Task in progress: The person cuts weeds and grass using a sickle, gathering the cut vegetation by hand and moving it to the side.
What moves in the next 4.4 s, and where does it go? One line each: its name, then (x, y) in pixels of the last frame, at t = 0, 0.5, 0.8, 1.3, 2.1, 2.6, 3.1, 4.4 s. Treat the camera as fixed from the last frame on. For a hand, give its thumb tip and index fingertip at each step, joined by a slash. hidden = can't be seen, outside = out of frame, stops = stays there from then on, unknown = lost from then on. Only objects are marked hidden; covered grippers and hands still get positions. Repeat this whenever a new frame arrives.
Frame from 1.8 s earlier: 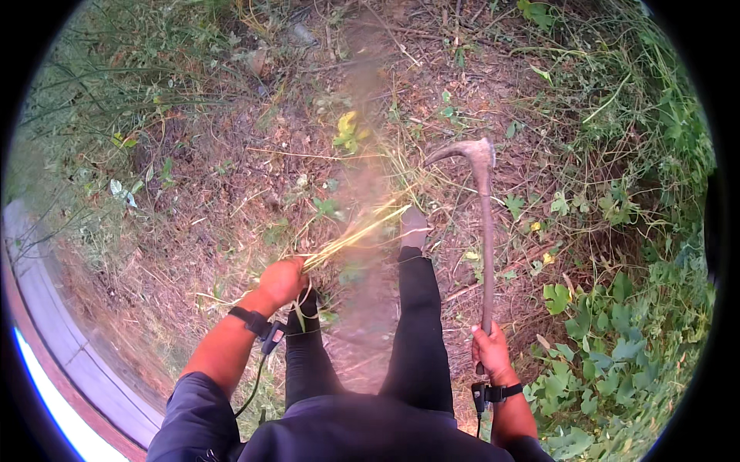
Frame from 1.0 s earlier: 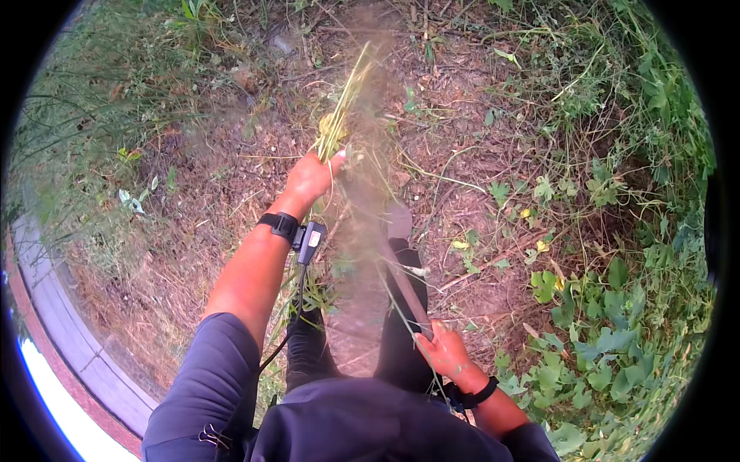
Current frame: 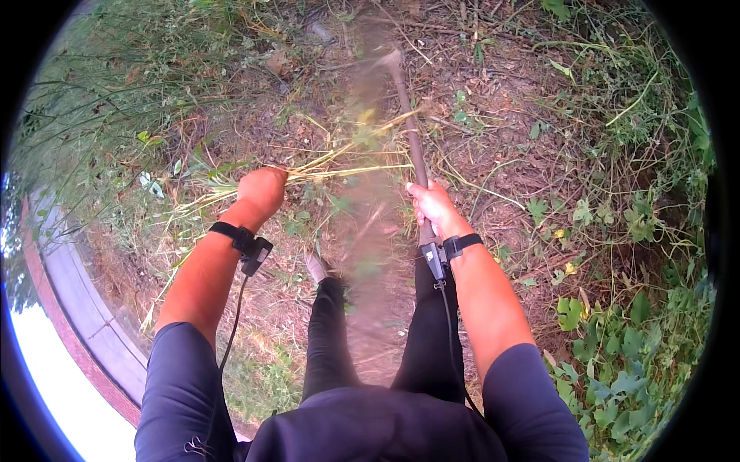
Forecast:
long-handled sickle: (410, 127) (466, 195) (386, 117) (313, 119) (351, 123) (369, 170) (241, 131) (283, 109)
bundle of long grass stalks: (289, 176) (241, 195) (226, 146) (227, 78) (236, 103) (219, 165) (194, 146) (199, 147)
left hand: (271, 185)/(276, 181) (227, 202)/(230, 203) (221, 149)/(220, 144) (253, 79)/(270, 69) (248, 104)/(251, 102) (228, 167)/(232, 164) (210, 144)/(226, 131) (196, 155)/(201, 145)
right hand: (409, 185)/(416, 192) (464, 291)/(469, 295) (362, 180)/(368, 186) (320, 192)/(326, 193) (349, 178)/(351, 180) (382, 251)/(386, 253) (264, 178)/(266, 176) (307, 158)/(309, 159)

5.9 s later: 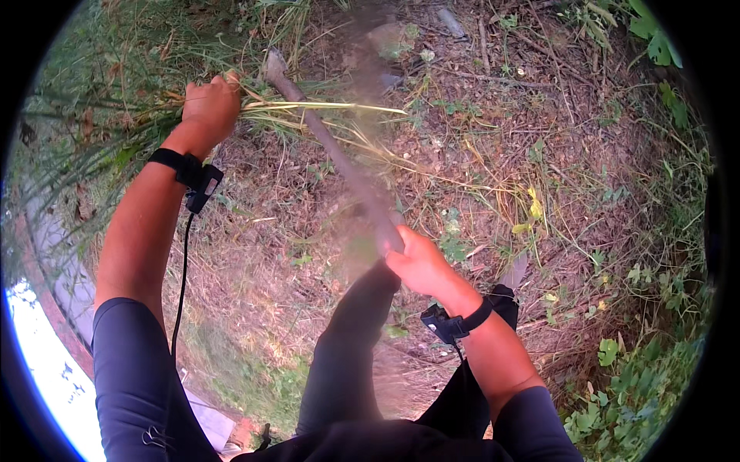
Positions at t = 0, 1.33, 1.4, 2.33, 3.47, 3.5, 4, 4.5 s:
long-handled sickle: (335, 152) (316, 82) (281, 84) (283, 114) (330, 178) (329, 177) (324, 91) (423, 195)
bundle of long grass stalks: (225, 106) (211, 221) (208, 221) (201, 199) (237, 124) (237, 124) (237, 167) (264, 213)
left hand: (221, 109)/(227, 83) (200, 232)/(201, 218) (198, 232)/(198, 217) (190, 209)/(191, 200) (223, 117)/(248, 88) (220, 120)/(242, 92) (227, 181)/(229, 177) (257, 228)/(258, 223)
right hand: (390, 251)/(390, 244) (306, 159)/(311, 157) (277, 162)/(281, 157) (313, 182)/(315, 177) (378, 273)/(376, 259) (381, 271)/(379, 256) (350, 142)/(352, 140) (463, 280)/(463, 276)

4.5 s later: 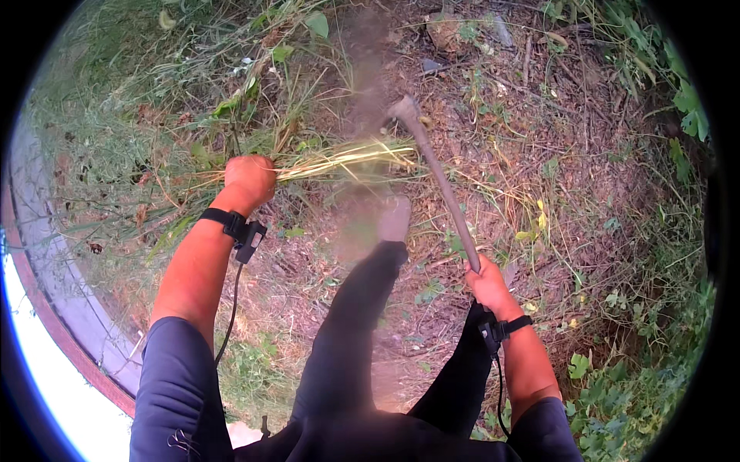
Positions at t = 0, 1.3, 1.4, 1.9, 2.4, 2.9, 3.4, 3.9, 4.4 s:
long-handled sickle: (442, 185) (604, 300) (604, 319) (577, 405) outside (475, 417) (476, 419) (461, 418) (371, 435)
bundle of long grass stalks: (272, 173) (285, 337) (285, 351) (318, 420) (295, 419) (282, 414) (283, 420) (265, 427) (238, 434)
left hand: (262, 188)/(262, 183) (281, 365)/(278, 353) (277, 384)/(274, 372) (315, 447)/(309, 432) (293, 427)/(290, 417) (276, 428)/(274, 420) (286, 449)/(280, 440) (270, 453)/(268, 449) outside
right hand: (469, 275)/(470, 271) (546, 386)/(550, 384) (545, 393)/(549, 390) (534, 432)/(536, 433) (438, 457)/(455, 438) (461, 431)/(462, 430) (453, 425)/(453, 427) (448, 425)/(447, 428) (387, 437)/(388, 440)

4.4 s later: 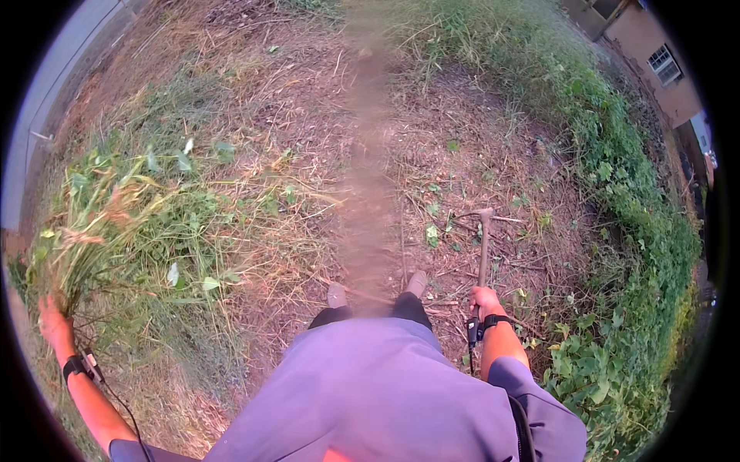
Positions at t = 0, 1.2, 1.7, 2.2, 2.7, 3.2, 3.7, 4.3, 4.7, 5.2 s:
long-handled sickle: (483, 252) (495, 262) (494, 258) (492, 226) (501, 213) (536, 178) (559, 159) (573, 153) (567, 156) (564, 160)
bundle of long grass stalks: (98, 237) (169, 204) (169, 204) (169, 204) hidden hidden hidden hidden hidden hidden
left hand: (63, 319)/(51, 297) (281, 279)/(285, 282) (307, 208)/(303, 214) (298, 137)/(297, 143) (345, 113)/(339, 119) (435, 80)/(428, 84) (478, 66)/(472, 68) (527, 73)/(520, 71) (563, 118)/(561, 117) (573, 133)/(574, 137)
right hand: (470, 290)/(472, 293) (482, 290)/(483, 292) (475, 287)/(476, 287) (466, 249)/(467, 251) (478, 231)/(478, 231) (523, 192)/(524, 193) (547, 162)/(547, 164) (565, 150)/(564, 153) (560, 152)/(558, 155) (557, 155)/(557, 157)

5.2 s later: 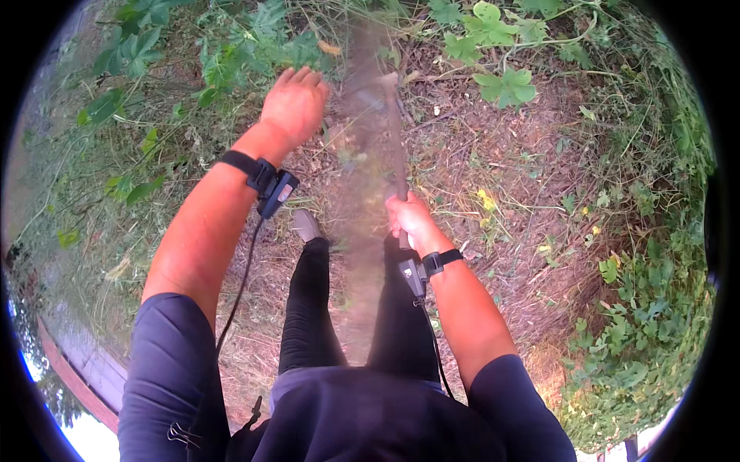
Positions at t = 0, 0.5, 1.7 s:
long-handled sickle: (397, 144) (373, 157) (332, 166)
clump of leafy green weeds: (254, 69) (231, 110) (214, 187)
left hand: (311, 98)/(322, 85) (261, 136)/(261, 128) (231, 207)/(232, 205)
right hand: (390, 200)/(393, 200) (378, 213)/(379, 215) (343, 221)/(344, 221)

